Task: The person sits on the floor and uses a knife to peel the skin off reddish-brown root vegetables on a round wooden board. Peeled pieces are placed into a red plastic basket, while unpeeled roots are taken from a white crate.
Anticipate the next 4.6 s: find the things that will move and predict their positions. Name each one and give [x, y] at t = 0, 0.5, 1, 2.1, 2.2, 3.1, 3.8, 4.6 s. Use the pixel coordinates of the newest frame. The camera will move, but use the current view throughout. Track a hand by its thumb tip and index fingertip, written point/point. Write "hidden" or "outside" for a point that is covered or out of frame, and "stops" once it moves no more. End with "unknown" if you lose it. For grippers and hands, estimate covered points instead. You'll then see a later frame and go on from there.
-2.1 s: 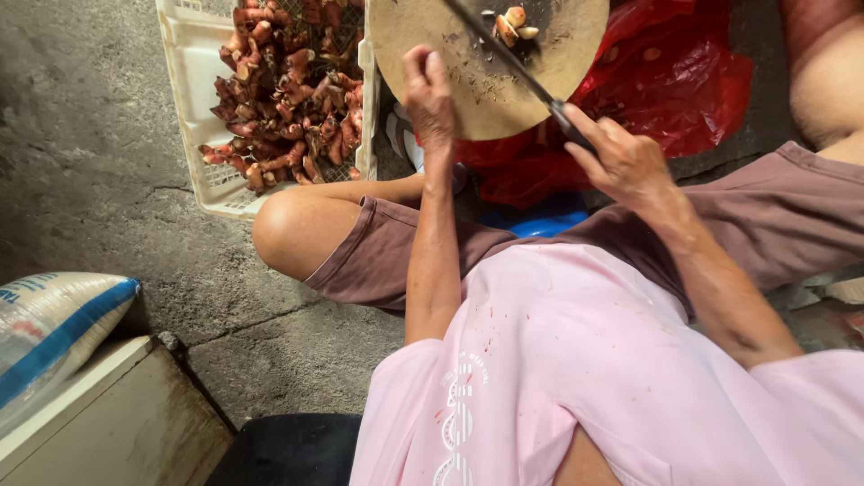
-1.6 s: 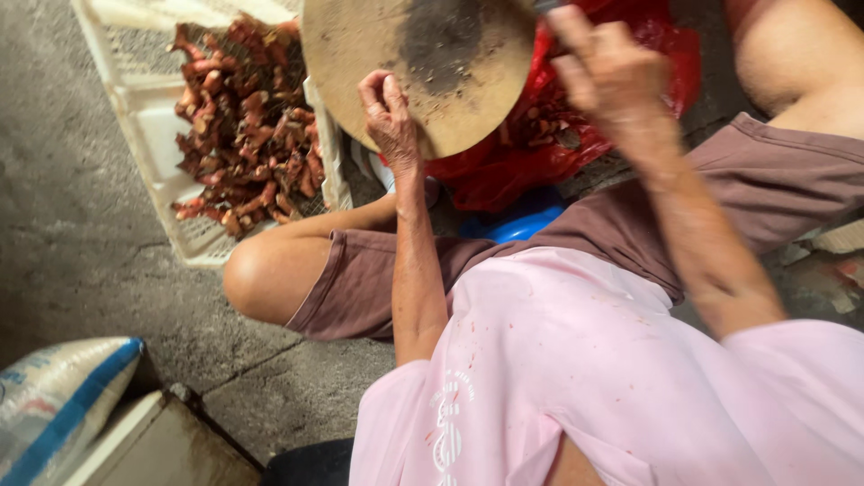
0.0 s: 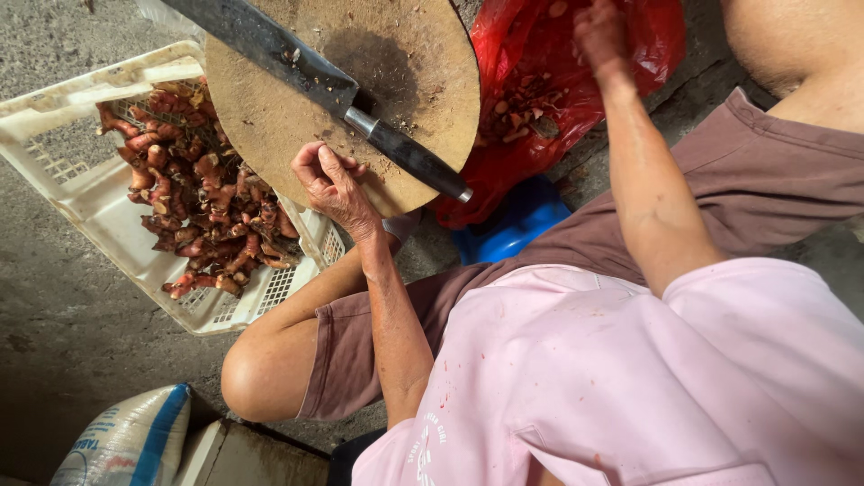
large knife with black handle: [317, 81] [317, 81] [317, 81] [317, 81] [317, 81] [370, 2] outside [426, 20]
stubby reddish root: hidden hidden hidden hidden hidden [244, 261] [275, 244] [195, 271]
left hand: [323, 151]/[326, 147] [325, 146]/[328, 143] [329, 128]/[332, 125] [351, 135]/[349, 130] [353, 128]/[349, 122] [285, 216]/[289, 206] [297, 223]/[286, 217] [170, 300]/[170, 271]
right hand: [565, 13]/outside [530, 22]/[537, 16] outside [471, 6]/[468, 3] [501, 34]/[490, 33] [505, 56]/[463, 2] [554, 14]/outside [574, 63]/[550, 12]

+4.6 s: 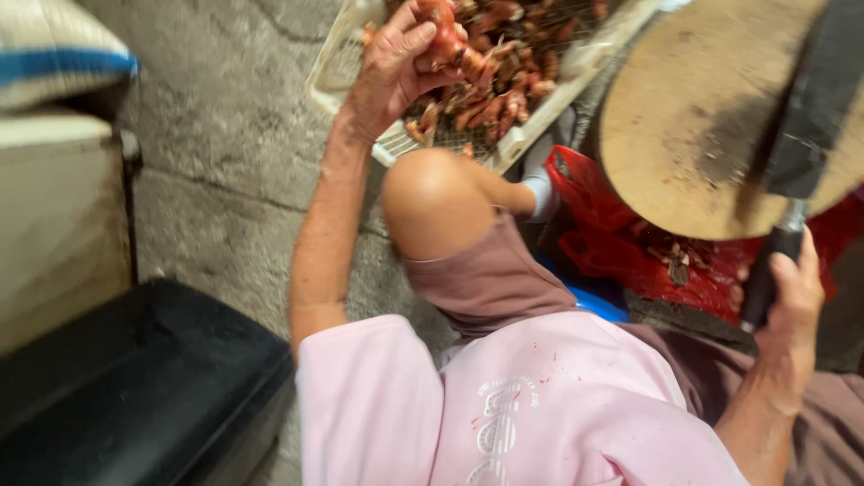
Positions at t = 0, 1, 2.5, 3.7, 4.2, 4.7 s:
large knife with black handle: [806, 146] [676, 146] [794, 212] [724, 160] [714, 138] [717, 127]
stubby reddish root: [445, 36] hidden [695, 114] [675, 136] stops
left hand: [425, 25]/[444, 11] [636, 182]/[691, 166] [678, 125]/[683, 111] [634, 138]/[666, 108] [642, 138]/[672, 112] [647, 133]/[676, 110]
right hand: [778, 266]/[790, 227] [659, 243]/[701, 212] [741, 279]/[794, 260] [692, 238]/[738, 211] [688, 228]/[733, 198] [690, 221]/[731, 189]

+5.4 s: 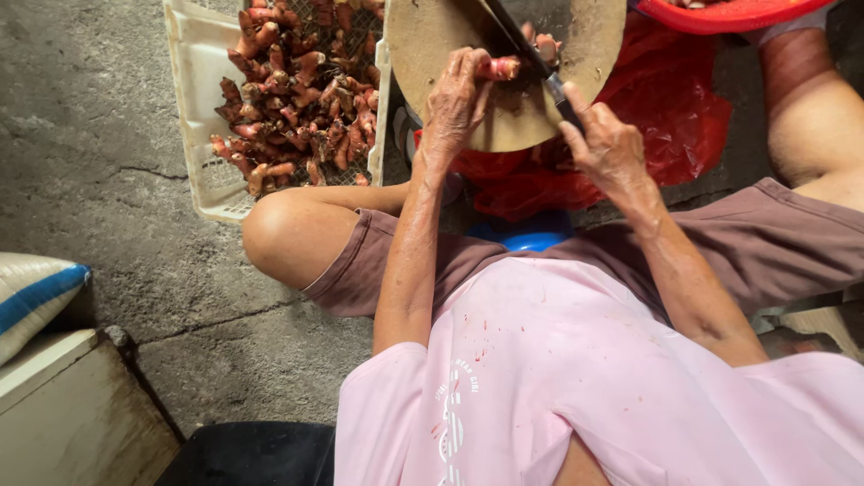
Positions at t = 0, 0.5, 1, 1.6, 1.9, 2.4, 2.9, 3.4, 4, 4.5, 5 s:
large knife with black handle: [520, 40] [516, 39] [521, 53] [506, 56] [535, 46] [514, 58] [518, 55] [517, 50] [552, 39] [542, 49] [535, 52]
stubby reddish root: [497, 68] [500, 66] [496, 66] [499, 78] [502, 72] [502, 81] [507, 79] [508, 64] [511, 61] [511, 69] [515, 70]
left hand: [489, 81]/[483, 53] [489, 77]/[485, 50] [487, 78]/[483, 53] [482, 96]/[485, 65] [487, 91]/[486, 60] [495, 98]/[491, 71] [500, 98]/[492, 71] [505, 80]/[496, 57] [500, 66]/[495, 39] [498, 77]/[494, 62] [503, 76]/[496, 67]
right hand: [563, 123]/[568, 78] [559, 122]/[564, 75] [561, 139]/[567, 92] [556, 138]/[558, 95] [565, 120]/[574, 78] [551, 134]/[560, 92] [557, 136]/[563, 94] [559, 130]/[564, 86] [579, 119]/[594, 79] [575, 134]/[587, 90] [568, 135]/[581, 94]

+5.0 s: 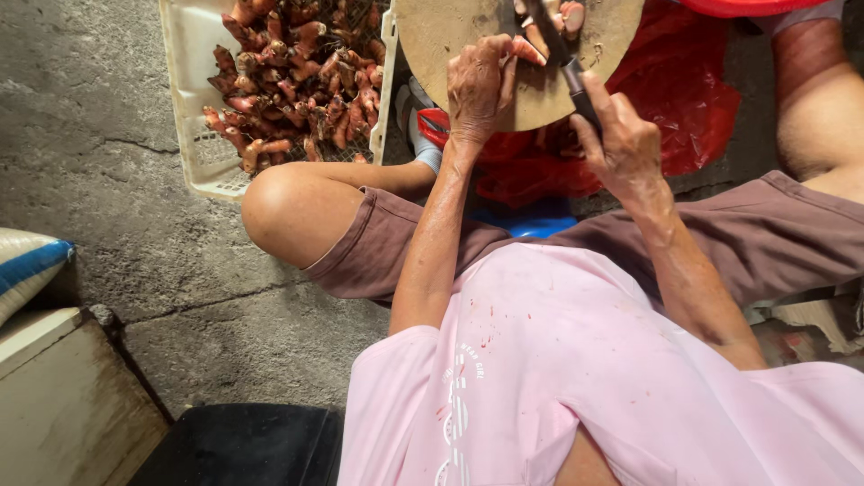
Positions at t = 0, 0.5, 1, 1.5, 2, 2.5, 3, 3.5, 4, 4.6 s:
large knife with black handle: [547, 30] [541, 36] [542, 40] [527, 43] [690, 10] outside outside [647, 14] [584, 25] [564, 42]
long branched reddish root: hidden hidden hidden hidden hidden hidden hidden [304, 141] [296, 53] [491, 53]
left hand: [510, 56]/[505, 45] [512, 56]/[510, 47] [510, 56]/[508, 47] [491, 47]/[495, 41] [166, 150]/[169, 143] [291, 160]/[293, 158] [329, 148]/[319, 149] [287, 155]/[288, 165] [275, 92]/[250, 74] [461, 120]/[451, 80]
right hand: [576, 119]/[592, 76] [571, 121]/[584, 78] [568, 126]/[581, 85] [569, 141]/[575, 98] [677, 105]/[708, 58] [634, 92]/[652, 49] [682, 104]/[700, 57] [677, 109]/[695, 65] [609, 105]/[625, 66] [572, 107]/[598, 61]

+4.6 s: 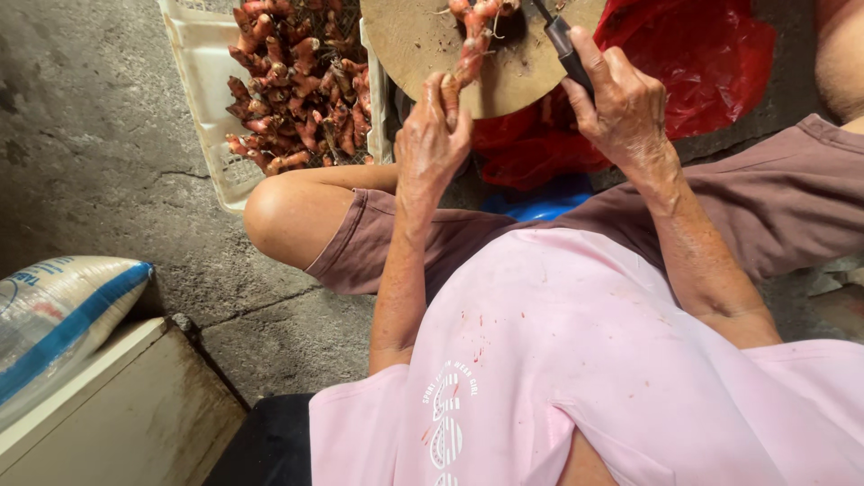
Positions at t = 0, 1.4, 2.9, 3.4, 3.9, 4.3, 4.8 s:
large knife with black handle: [543, 14] [532, 14] outside [526, 4] [524, 4] outside outside
long branched reddish root: [474, 38] [487, 44] [503, 39] [499, 43] [495, 37] [492, 30] [487, 30]
left hand: [454, 110]/[438, 73] [466, 118]/[453, 82] [453, 79]/[449, 58] [450, 83]/[443, 70] [446, 66]/[437, 50] [443, 54]/[433, 44] [439, 56]/[431, 46]
right hand: [565, 80]/[581, 28] [562, 90]/[568, 40] [565, 78]/[568, 27] [567, 82]/[571, 33] [568, 82]/[570, 32] [572, 83]/[583, 31] [573, 82]/[592, 34]

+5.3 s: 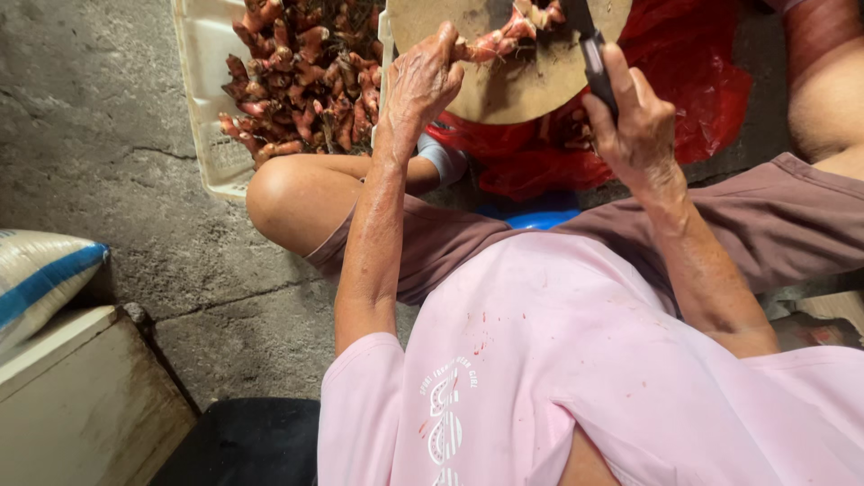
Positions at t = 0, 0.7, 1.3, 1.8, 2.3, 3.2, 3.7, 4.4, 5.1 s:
large knife with black handle: [581, 19] [556, 25] [531, 20] [527, 22] [524, 21] [519, 24] [526, 33] [537, 47] [532, 41]
long branched reddish root: [499, 40] [500, 40] [496, 36] [492, 39] [492, 44] [487, 54] [479, 32] [487, 46] [490, 44]
left hand: [453, 62]/[445, 49] [450, 58]/[446, 43] [456, 47]/[448, 32] [453, 51]/[445, 38] [456, 59]/[449, 45] [451, 77]/[451, 77] [448, 53]/[451, 61] [462, 76]/[458, 61] [459, 85]/[452, 51]
right hand: [584, 97]/[610, 52] [570, 110]/[579, 63] [568, 100]/[575, 55] [562, 103]/[568, 56] [562, 105]/[566, 58] [576, 109]/[567, 65] [715, 24]/outside [569, 125]/[581, 80] [555, 115]/[561, 70]

